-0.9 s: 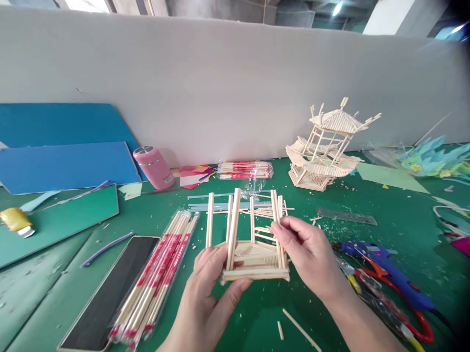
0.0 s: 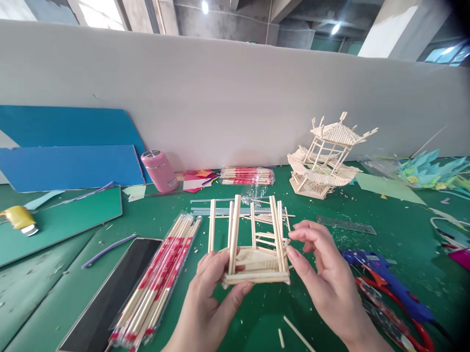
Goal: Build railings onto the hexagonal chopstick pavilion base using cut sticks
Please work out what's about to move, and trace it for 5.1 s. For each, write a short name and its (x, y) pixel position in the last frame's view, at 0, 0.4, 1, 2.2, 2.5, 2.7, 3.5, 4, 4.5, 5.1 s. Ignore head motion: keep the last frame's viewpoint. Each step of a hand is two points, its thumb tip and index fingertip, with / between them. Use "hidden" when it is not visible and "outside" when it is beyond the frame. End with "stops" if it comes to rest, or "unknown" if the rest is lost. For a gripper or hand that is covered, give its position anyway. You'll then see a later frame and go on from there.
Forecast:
left hand: (246, 279)/(242, 254) (246, 280)/(242, 254) (240, 284)/(237, 256) (242, 285)/(240, 259) (241, 285)/(239, 257) (241, 286)/(239, 258) (241, 287)/(239, 259) (240, 286)/(238, 258) (238, 284)/(234, 258) (240, 287)/(232, 253)
right hand: (294, 252)/(291, 240) (291, 252)/(281, 241) (276, 242)/(270, 253) (274, 246)/(272, 258) (275, 246)/(271, 256) (276, 247)/(271, 256) (276, 247)/(272, 256) (275, 245)/(273, 256) (282, 244)/(282, 227) (280, 251)/(275, 242)

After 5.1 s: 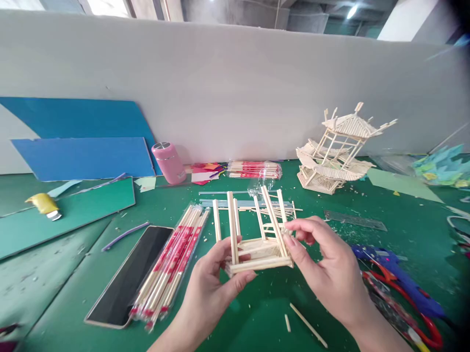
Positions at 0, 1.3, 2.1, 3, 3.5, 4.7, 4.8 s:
hexagonal chopstick pavilion base: (255, 248) (249, 242) (266, 256) (269, 261) (270, 262) (266, 262) (266, 262)
left hand: (250, 272)/(241, 241) (223, 253)/(221, 231) (256, 282)/(250, 249) (271, 291)/(261, 250) (271, 287)/(262, 247) (272, 289)/(263, 250) (273, 290)/(263, 251)
right hand: (290, 240)/(286, 231) (340, 260)/(334, 252) (329, 267)/(328, 254) (307, 286)/(294, 259) (305, 283)/(293, 261) (279, 266)/(276, 279) (278, 266)/(275, 280)

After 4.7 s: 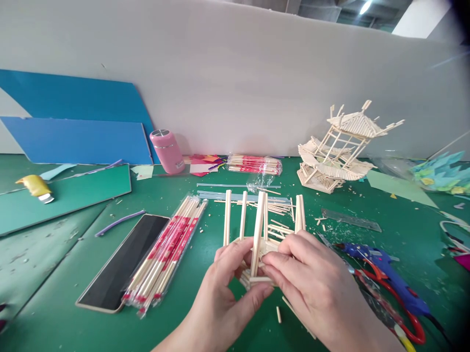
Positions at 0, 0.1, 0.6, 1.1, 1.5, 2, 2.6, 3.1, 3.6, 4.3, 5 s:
hexagonal chopstick pavilion base: (261, 255) (262, 255) (262, 255) (266, 254) (263, 250) (263, 250) (256, 243) (270, 243) (271, 243) (271, 243) (257, 247)
left hand: (267, 282)/(260, 243) (267, 283)/(260, 244) (267, 282)/(260, 243) (257, 276)/(249, 237) (257, 268)/(250, 233) (257, 273)/(248, 235) (240, 259)/(235, 230) (253, 245)/(270, 246) (265, 249)/(277, 252) (265, 247)/(279, 254) (235, 269)/(239, 248)
right hand: (275, 260)/(271, 273) (274, 260)/(270, 273) (273, 261)/(270, 274) (312, 259)/(300, 249) (299, 265)/(283, 252) (299, 265)/(282, 252) (288, 261)/(289, 253) (290, 264)/(288, 257) (286, 267)/(287, 258) (283, 270)/(285, 259) (287, 271)/(287, 248)

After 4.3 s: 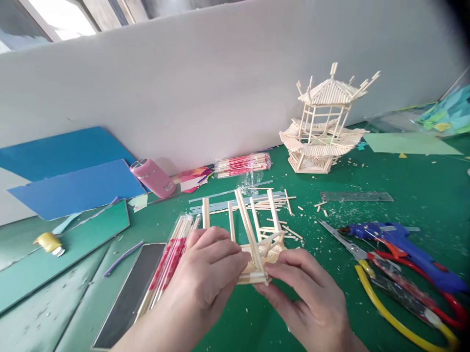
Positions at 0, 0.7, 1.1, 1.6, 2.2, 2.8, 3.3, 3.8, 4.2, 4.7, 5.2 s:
hexagonal chopstick pavilion base: (248, 256) (239, 261) (238, 261) (238, 261) (242, 270) (243, 277) (246, 269) (236, 279) (231, 277) (243, 267) (242, 266)
long cut wooden stick: (304, 324) (304, 324) (304, 324) (304, 324) (304, 324) (304, 324) (304, 324) (308, 307) (305, 279) (307, 275) (316, 277)
left hand: (240, 264)/(256, 268) (222, 290)/(220, 267) (222, 289)/(220, 268) (223, 288)/(222, 269) (228, 304)/(228, 284) (234, 312)/(235, 296) (241, 314)/(240, 298) (216, 331)/(221, 311) (214, 335)/(218, 314) (231, 317)/(233, 299) (226, 309)/(236, 303)
right hand: (267, 283)/(264, 272) (276, 281)/(265, 258) (279, 279)/(263, 257) (280, 281)/(267, 261) (281, 296)/(273, 276) (286, 303)/(276, 283) (319, 324)/(316, 322) (327, 308)/(316, 314) (323, 280)/(315, 285) (318, 273)/(320, 283) (316, 268)/(314, 276)

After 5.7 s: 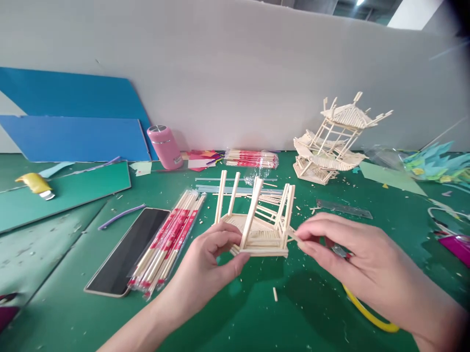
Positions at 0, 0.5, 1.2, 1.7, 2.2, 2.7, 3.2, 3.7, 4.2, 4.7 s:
hexagonal chopstick pavilion base: (254, 232) (249, 227) (246, 222) (242, 222) (241, 222) (241, 220) stops
long cut wooden stick: (295, 235) (255, 216) (250, 210) (243, 209) (243, 208) (243, 205) (243, 204) (241, 205) (244, 204) (247, 204)
left hand: (249, 252)/(253, 252) (238, 239)/(239, 239) (232, 231)/(231, 231) (235, 223)/(238, 223) (232, 211)/(235, 223) (236, 202)/(230, 221) (236, 205)/(230, 220) (232, 197)/(231, 218) (236, 202)/(233, 220) (236, 205)/(231, 219)
right hand: (307, 248)/(298, 246) (263, 212)/(264, 222) (250, 207)/(255, 215) (246, 207)/(251, 216) (245, 209)/(250, 217) (246, 207)/(251, 216) (247, 204)/(248, 212) (247, 208)/(252, 217) (250, 201)/(251, 212) (273, 176)/(260, 178)

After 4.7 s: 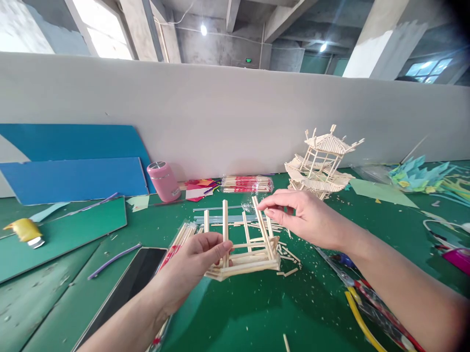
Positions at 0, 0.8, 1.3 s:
hexagonal chopstick pavilion base: (242, 256) (240, 259) (245, 269)
long cut wooden stick: (247, 244) (245, 248) (248, 260)
left hand: (237, 243)/(233, 259) (231, 235)/(233, 257) (237, 266)/(237, 270)
right hand: (268, 212)/(257, 214) (251, 247)/(257, 254) (275, 234)/(272, 238)

